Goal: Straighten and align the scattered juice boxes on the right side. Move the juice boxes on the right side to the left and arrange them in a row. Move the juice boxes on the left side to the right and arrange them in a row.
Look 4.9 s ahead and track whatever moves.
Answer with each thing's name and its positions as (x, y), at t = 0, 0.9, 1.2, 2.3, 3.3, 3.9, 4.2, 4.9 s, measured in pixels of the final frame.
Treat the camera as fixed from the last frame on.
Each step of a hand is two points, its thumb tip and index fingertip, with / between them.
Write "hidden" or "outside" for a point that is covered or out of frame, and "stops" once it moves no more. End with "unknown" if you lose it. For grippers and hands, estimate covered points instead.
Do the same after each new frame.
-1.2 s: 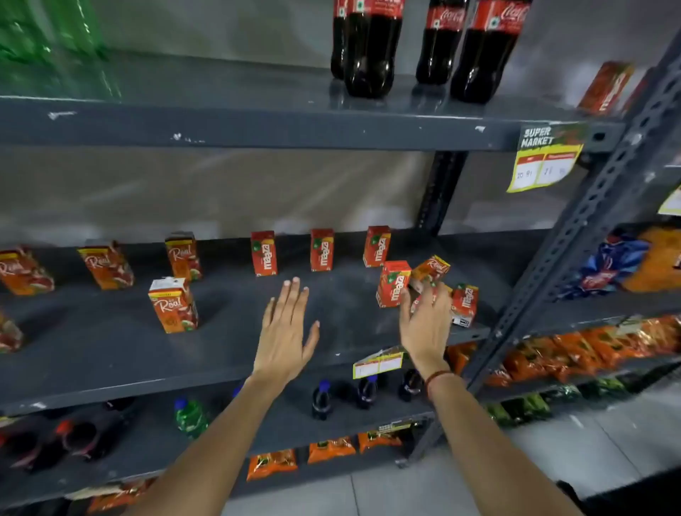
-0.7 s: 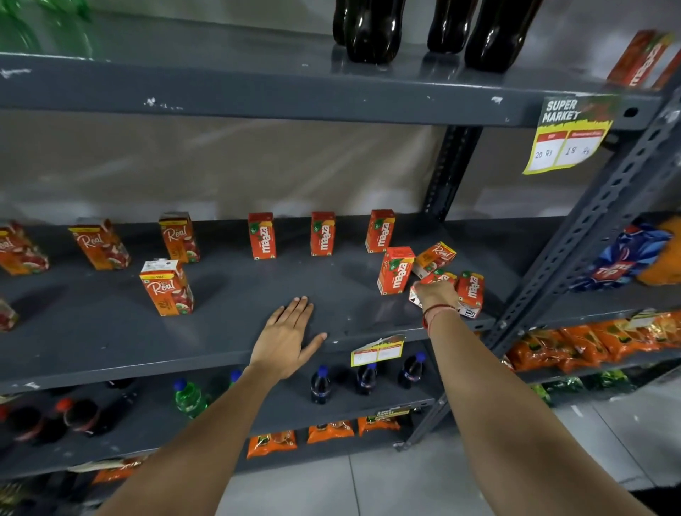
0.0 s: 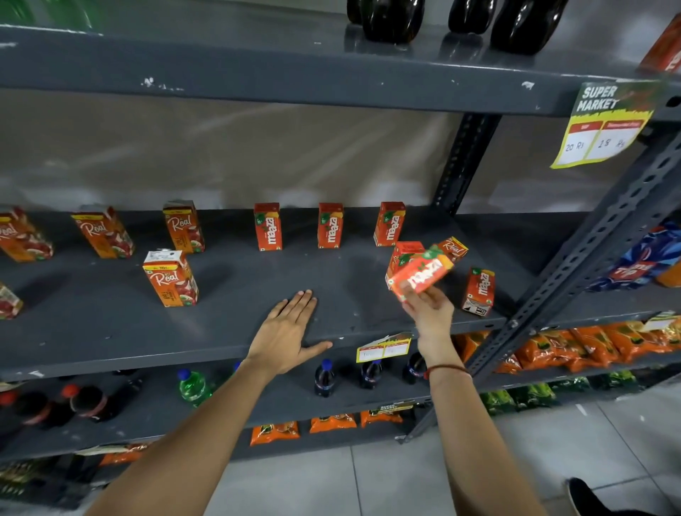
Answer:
red Maaza juice box: (421, 272) (346, 265) stops
red Maaza juice box: (479, 291) (479, 291) (478, 290) (306, 271) (284, 269) stops
orange Real juice box: (450, 251) (450, 251) (450, 251) (450, 251) (450, 251) (441, 258) (435, 284) (71, 300)
left hand: (332, 339)/(311, 294) (331, 339)/(308, 293) (331, 340)/(309, 295) (303, 339)/(280, 313) (291, 335)/(268, 309) (292, 334)/(266, 309) (289, 334)/(265, 310) (80, 353)/(69, 342)
right hand: (401, 284)/(412, 284) (393, 284)/(397, 279) (476, 288)/(499, 299) (297, 288)/(312, 267) (441, 253)/(452, 268) (424, 256)/(448, 264) (417, 284)/(433, 284) (91, 329)/(116, 303)

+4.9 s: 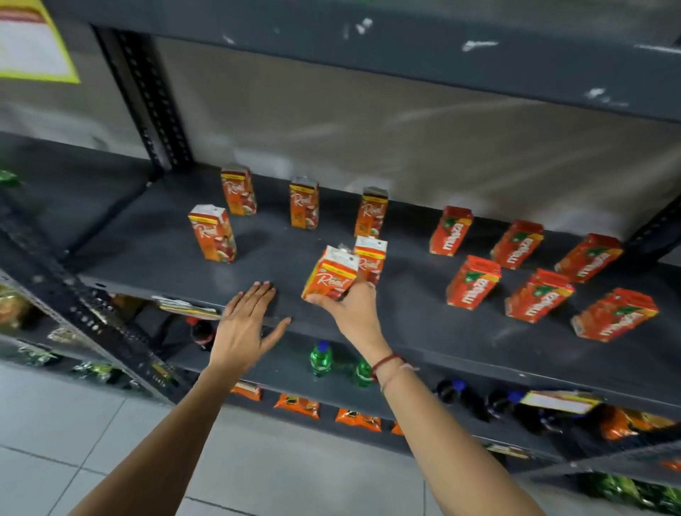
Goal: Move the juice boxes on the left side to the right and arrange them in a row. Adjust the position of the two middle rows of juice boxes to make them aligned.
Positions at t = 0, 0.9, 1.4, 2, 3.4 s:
orange Real juice box: (331, 276) (298, 256) (293, 247) (294, 249) (303, 247)
left hand: (289, 313)/(271, 297) (302, 285)/(290, 252) (296, 274)/(290, 248) (296, 276)/(290, 250) (476, 314)/(465, 284)
right hand: (309, 297)/(326, 278) (358, 302)/(388, 275) (349, 285)/(363, 263) (349, 286)/(362, 265) (509, 319)/(526, 295)

